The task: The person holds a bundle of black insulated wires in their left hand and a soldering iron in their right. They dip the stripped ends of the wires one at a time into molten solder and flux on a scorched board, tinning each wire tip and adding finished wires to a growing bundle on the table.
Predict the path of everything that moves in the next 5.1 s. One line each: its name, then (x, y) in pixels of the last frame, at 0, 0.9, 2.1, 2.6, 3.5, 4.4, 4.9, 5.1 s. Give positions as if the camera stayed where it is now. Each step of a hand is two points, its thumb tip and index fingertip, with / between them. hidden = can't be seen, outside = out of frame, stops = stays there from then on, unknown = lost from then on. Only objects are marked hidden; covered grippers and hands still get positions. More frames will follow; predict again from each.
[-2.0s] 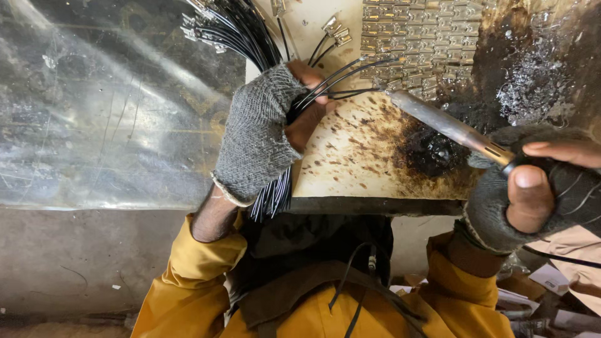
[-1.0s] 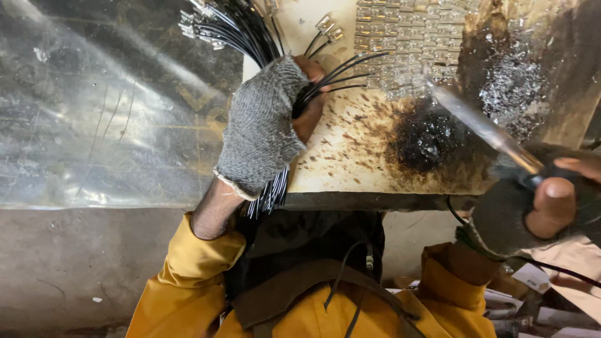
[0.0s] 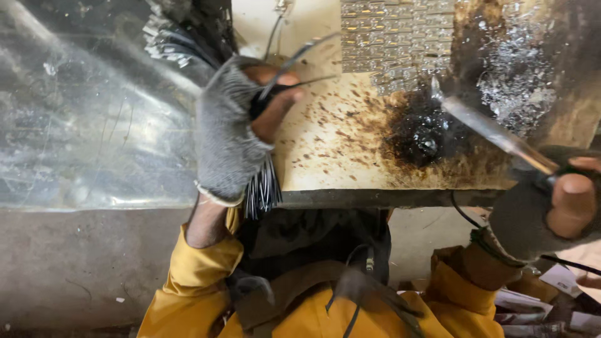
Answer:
bundle of black wires: (235, 99) (269, 86) (272, 83) (271, 80) (273, 85) (244, 118) (268, 114) (275, 109)
soldering iron: (528, 154) (477, 137) (506, 138) (460, 120) (516, 136) (496, 155) (486, 157) (471, 153)
left hand: (298, 93)/(288, 80) (342, 94)/(324, 89) (341, 89)/(319, 87) (340, 88)/(318, 84) (341, 94)/(317, 90) (290, 112)/(270, 80) (332, 115)/(311, 98) (340, 107)/(319, 102)
right hand: (526, 184)/(535, 170) (504, 160)/(508, 144) (524, 161)/(526, 147) (493, 126)/(506, 118) (531, 172)/(534, 161) (548, 179)/(549, 164) (521, 182)/(511, 169) (512, 169)/(515, 164)

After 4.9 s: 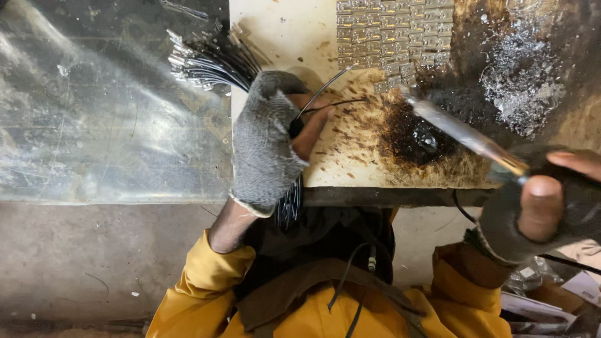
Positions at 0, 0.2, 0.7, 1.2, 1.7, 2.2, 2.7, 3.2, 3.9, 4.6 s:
bundle of black wires: (268, 113) (275, 108) (280, 109) (285, 104) (217, 103) (230, 104) (274, 93) (257, 85) (267, 82) (282, 74)
soldering iron: (500, 157) (482, 153) (478, 153) (515, 145) (527, 161) (520, 165) (521, 144) (493, 152) (469, 112) (458, 103)
left hand: (331, 113)/(311, 96) (341, 105)/(319, 100) (342, 108)/(324, 100) (344, 107)/(322, 108) (246, 97)/(233, 65) (283, 84)/(282, 65) (344, 90)/(321, 77) (324, 81)/(311, 77) (322, 76)/(306, 75) (333, 70)/(319, 63)
right hand: (537, 184)/(526, 170) (526, 169)/(530, 165) (518, 177)/(527, 169) (551, 173)/(553, 161) (556, 191)/(557, 180) (566, 191)/(570, 177) (565, 169)/(566, 169) (539, 170)/(541, 159) (505, 123)/(521, 114) (482, 126)/(514, 105)

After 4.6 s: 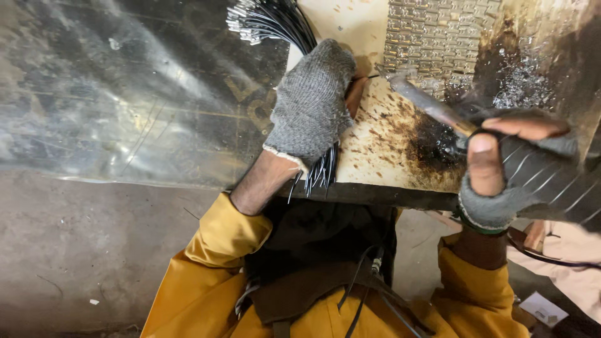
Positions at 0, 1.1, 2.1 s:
bundle of black wires: (315, 80) (289, 112) (276, 101)
soldering iron: (460, 124) outside (527, 136)
left hand: (362, 82)/(350, 75) (331, 64)/(328, 39) (293, 69)/(300, 53)
right hand: (486, 144)/(512, 129) (597, 299)/outside (554, 200)/(580, 193)

